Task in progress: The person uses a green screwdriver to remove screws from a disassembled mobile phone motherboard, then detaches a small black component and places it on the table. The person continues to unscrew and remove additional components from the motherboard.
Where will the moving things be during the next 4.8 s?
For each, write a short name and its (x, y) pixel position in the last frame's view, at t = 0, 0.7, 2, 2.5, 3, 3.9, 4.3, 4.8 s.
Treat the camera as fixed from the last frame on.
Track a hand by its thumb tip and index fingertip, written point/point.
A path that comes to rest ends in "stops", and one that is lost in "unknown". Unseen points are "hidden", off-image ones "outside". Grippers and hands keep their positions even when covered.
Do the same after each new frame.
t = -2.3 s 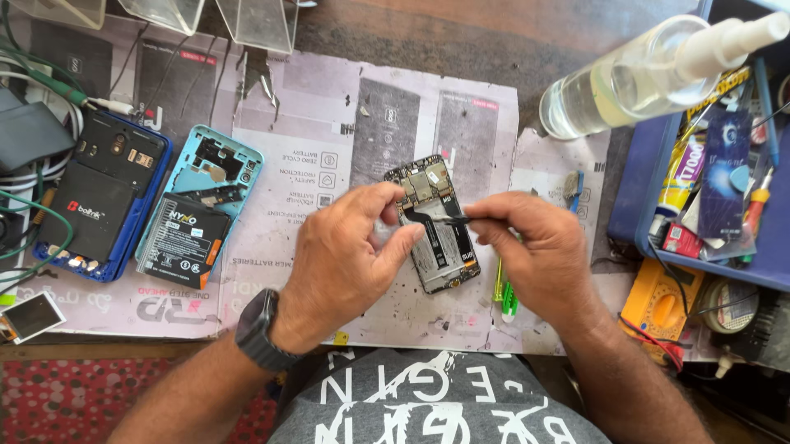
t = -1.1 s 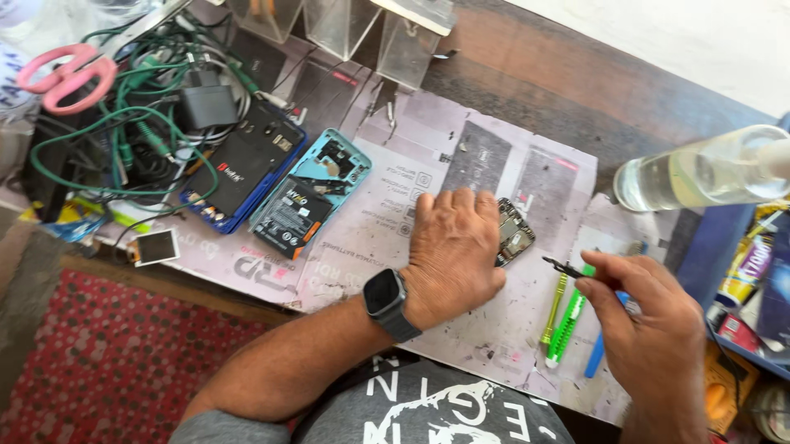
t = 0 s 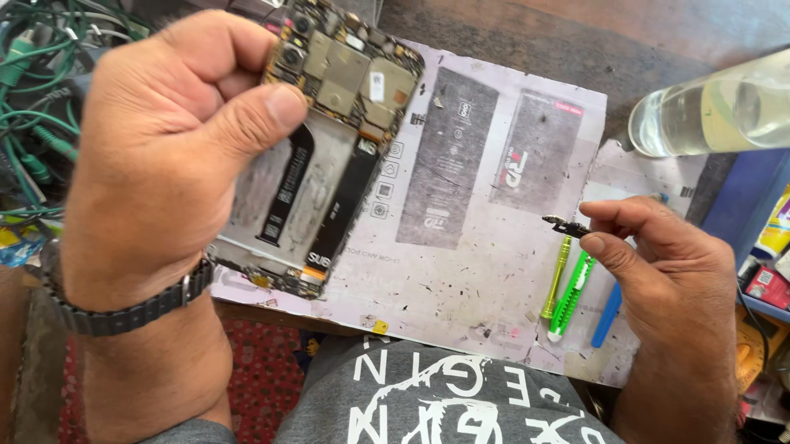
opened phone chassis with motherboard: (318, 150) (477, 252) (478, 263) (483, 257) (487, 260) (488, 269) (477, 273) (479, 271)
small black phone component: (568, 227) (526, 205) (510, 208) (517, 211) (509, 225) (508, 232) (509, 220) (529, 204)
left hand: (292, 105)/(303, 83) (479, 234)/(501, 203) (493, 210)/(492, 220) (485, 206)/(490, 209) (488, 219)/(494, 216) (475, 245)/(498, 225) (472, 233)/(493, 210) (469, 231)/(489, 207)
right hand: (586, 245)/(592, 212) (541, 227)/(543, 207) (526, 221)/(524, 204) (523, 247)/(523, 203) (542, 243)/(534, 221) (523, 252)/(535, 228) (532, 239)/(532, 230) (556, 228)/(561, 203)

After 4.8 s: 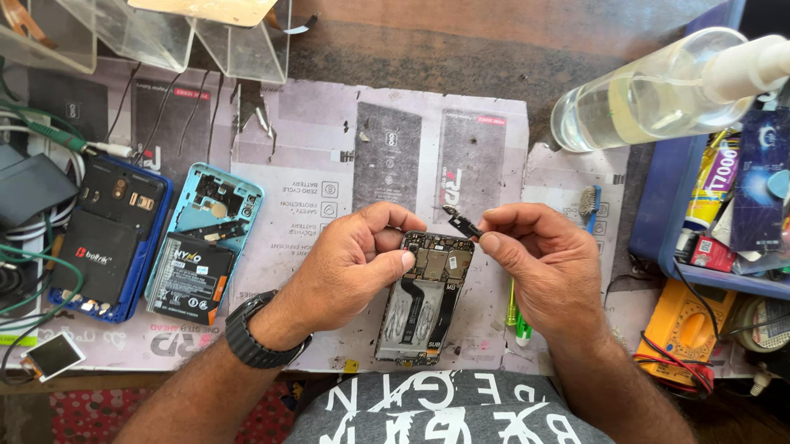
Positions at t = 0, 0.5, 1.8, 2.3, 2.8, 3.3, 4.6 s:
small black phone component: (463, 223) (472, 217) (459, 234) (452, 239) (472, 244) (472, 259) (436, 260)
left hand: (408, 261)/(425, 233) (407, 257)/(423, 231) (405, 260)/(424, 236) (403, 266)/(424, 240) (415, 270)/(427, 251) (416, 273)/(424, 260) (415, 270)/(423, 257)
right hand: (491, 243)/(492, 217) (488, 249)/(489, 215) (477, 256)/(480, 237) (475, 260)/(476, 240) (487, 255)/(495, 239) (493, 265)/(499, 253) (456, 276)/(458, 255)

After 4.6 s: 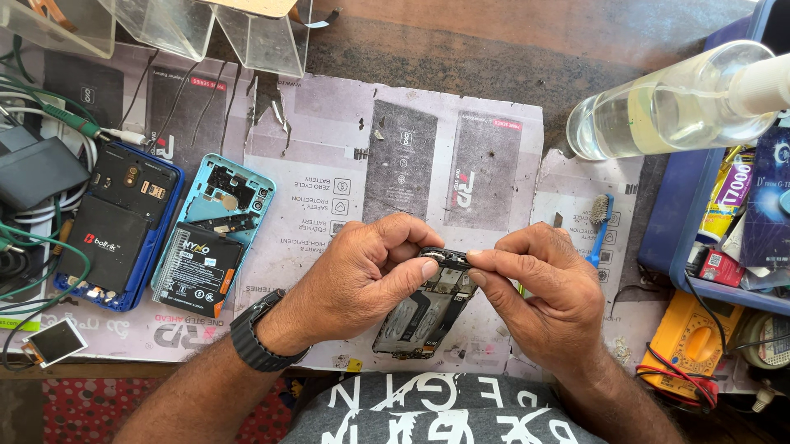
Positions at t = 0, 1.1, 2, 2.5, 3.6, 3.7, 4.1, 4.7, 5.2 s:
opened phone chassis with motherboard: (427, 303) (451, 320) (451, 321) (460, 331) (437, 316) stops
small black phone component: (452, 259) (469, 299) (469, 297) (475, 317) (494, 244) hidden hidden hidden hidden
left hand: (431, 268)/(438, 255) (460, 318)/(469, 296) (446, 305)/(454, 286) (460, 334)/(468, 303) (429, 289)/(438, 261) (430, 295)/(441, 268) (431, 298)/(440, 266) (427, 300)/(451, 264) (430, 299)/(449, 266)
right hand: (471, 276)/(475, 255) (471, 317)/(483, 291) (484, 316)/(500, 298) (483, 335)/(502, 305) (510, 258)/(514, 239) (495, 268)/(495, 256) (487, 297)/(482, 277) (463, 297)/(473, 267) (459, 301)/(472, 273)

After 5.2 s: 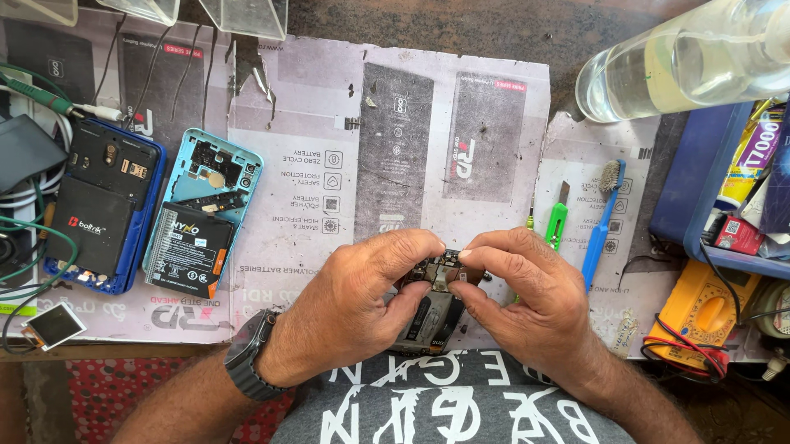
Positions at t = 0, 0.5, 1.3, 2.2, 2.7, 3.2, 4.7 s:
opened phone chassis with motherboard: (433, 303) (434, 305) (433, 306) (434, 286) (426, 295) (424, 295) (418, 298)
yellow-green screwdriver: (530, 224) (530, 224) (530, 224) (543, 280) (552, 312) (510, 269) (447, 271)
left hand: (424, 285)/(442, 249) (424, 292)/(443, 264) (427, 297)/(442, 270) (413, 253)/(430, 225) (410, 262)/(430, 227) (415, 265)/(424, 239) (415, 263)/(420, 235)
right hand: (455, 285)/(468, 256) (454, 291)/(464, 263) (454, 296)/(463, 268) (523, 265)/(529, 226) (553, 283)/(558, 279) (487, 277)/(568, 243) (481, 298)/(490, 288)

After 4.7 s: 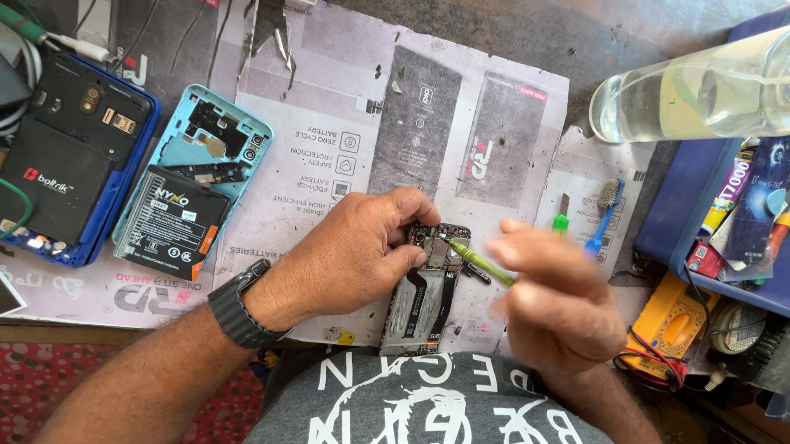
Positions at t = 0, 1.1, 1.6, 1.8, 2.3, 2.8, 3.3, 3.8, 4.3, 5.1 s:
yellow-green screwdriver: (483, 263) (485, 268) (488, 262) (488, 263) (494, 263) (489, 266) (490, 268) (526, 262) (539, 219) (503, 182)
right hand: (508, 292)/(524, 283) (488, 302)/(522, 294) (512, 290)/(532, 281) (503, 284)/(531, 277) (513, 289)/(537, 274) (501, 289)/(520, 277) (494, 292)/(528, 284) (548, 282)/(590, 275) (555, 246)/(590, 251) (454, 283)/(482, 229)

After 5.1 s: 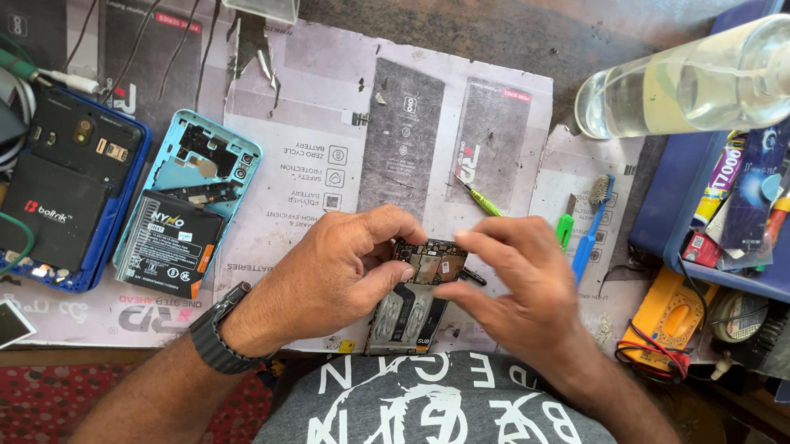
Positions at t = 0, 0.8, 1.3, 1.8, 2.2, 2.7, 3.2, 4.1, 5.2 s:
left hand: (407, 267)/(419, 246) (409, 272)/(422, 237) (406, 278)/(416, 243) (408, 279)/(416, 243) (407, 279)/(416, 247) (410, 281)/(419, 245) (409, 281)/(421, 245) (411, 284)/(423, 251) (411, 273)/(426, 259)
right hand: (443, 293)/(467, 239) (435, 286)/(454, 242) (433, 287)/(441, 247) (437, 286)/(448, 252) (435, 290)/(444, 249) (449, 256)/(438, 246) (444, 264)/(441, 252) (448, 262)/(443, 247) (450, 260)/(446, 251)

